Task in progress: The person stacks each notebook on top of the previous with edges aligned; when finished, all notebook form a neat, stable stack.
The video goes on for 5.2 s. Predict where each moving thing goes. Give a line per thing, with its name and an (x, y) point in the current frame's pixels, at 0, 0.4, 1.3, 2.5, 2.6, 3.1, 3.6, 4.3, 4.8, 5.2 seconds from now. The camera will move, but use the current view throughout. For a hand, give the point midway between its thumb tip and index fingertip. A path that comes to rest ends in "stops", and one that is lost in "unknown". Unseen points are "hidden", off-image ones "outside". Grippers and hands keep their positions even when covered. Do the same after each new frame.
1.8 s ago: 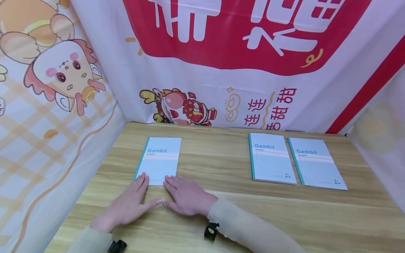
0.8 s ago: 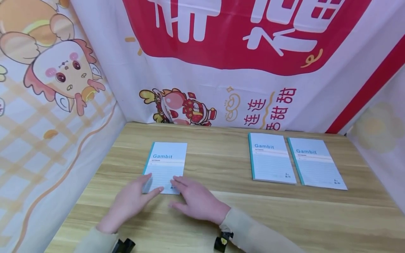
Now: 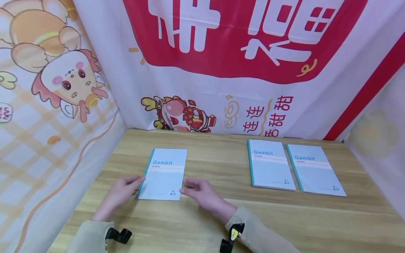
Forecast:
light blue Gambit notebook: (164, 173) (164, 173) (164, 172) (177, 163) (179, 163) (189, 163) (202, 164) (217, 157) (230, 153) (239, 152)
left hand: (140, 177) (140, 178) (143, 178) (156, 171) (158, 171) (169, 171) (181, 170) (195, 163) (204, 163) (213, 164)
right hand: (180, 184) (181, 183) (183, 181) (191, 180) (193, 180) (203, 179) (216, 178) (232, 172) (246, 166) (256, 165)

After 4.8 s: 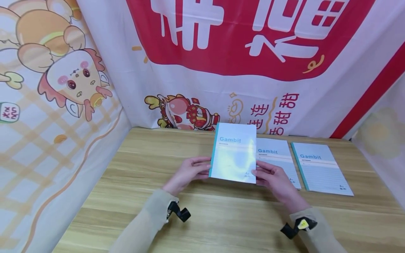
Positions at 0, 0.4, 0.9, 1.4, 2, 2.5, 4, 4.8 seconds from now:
light blue Gambit notebook: (234, 152) (243, 151) (255, 148) (267, 146) (279, 146) (278, 156) (275, 161) (275, 161)
left hand: (208, 161) (217, 162) (231, 162) (242, 159) (254, 159) (255, 166) (253, 170) (253, 170)
right hand: (250, 165) (260, 163) (273, 161) (285, 158) (298, 157) (296, 165) (292, 170) (292, 172)

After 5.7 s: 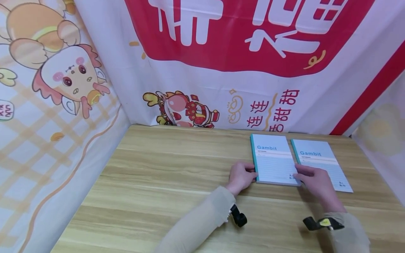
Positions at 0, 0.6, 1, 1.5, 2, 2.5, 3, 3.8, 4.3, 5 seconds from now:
light blue Gambit notebook: (321, 164) (321, 164) (321, 164) (321, 164) (317, 164) (317, 165) (318, 171) (320, 178) (321, 180) (323, 181)
left hand: (254, 171) (253, 169) (274, 167) (315, 200) (323, 201) (321, 205) (319, 216) (322, 217) (310, 195) (306, 194)
right hand: (291, 168) (290, 166) (314, 160) unknown

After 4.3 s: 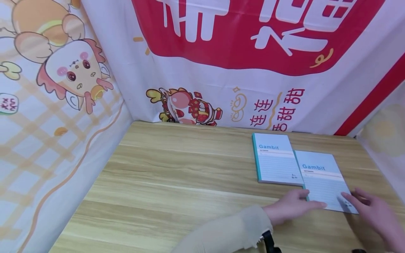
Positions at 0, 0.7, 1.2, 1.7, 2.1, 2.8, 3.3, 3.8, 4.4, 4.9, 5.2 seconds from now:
light blue Gambit notebook: (325, 181) (327, 182) (328, 185) (326, 190) (326, 189) (331, 185) (325, 179) (320, 172) (308, 166) (299, 161) (294, 155)
left hand: (314, 196) (309, 194) (307, 193) (307, 197) (308, 197) (310, 193) (304, 188) (295, 181) (284, 176) (273, 171) (268, 168)

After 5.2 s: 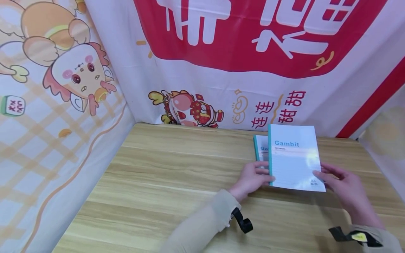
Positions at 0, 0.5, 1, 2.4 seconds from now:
light blue Gambit notebook: (295, 157) (289, 155) (284, 152) (279, 159)
left hand: (269, 170) (263, 165) (259, 162) (258, 166)
right hand: (313, 166) (306, 161) (300, 157) (293, 163)

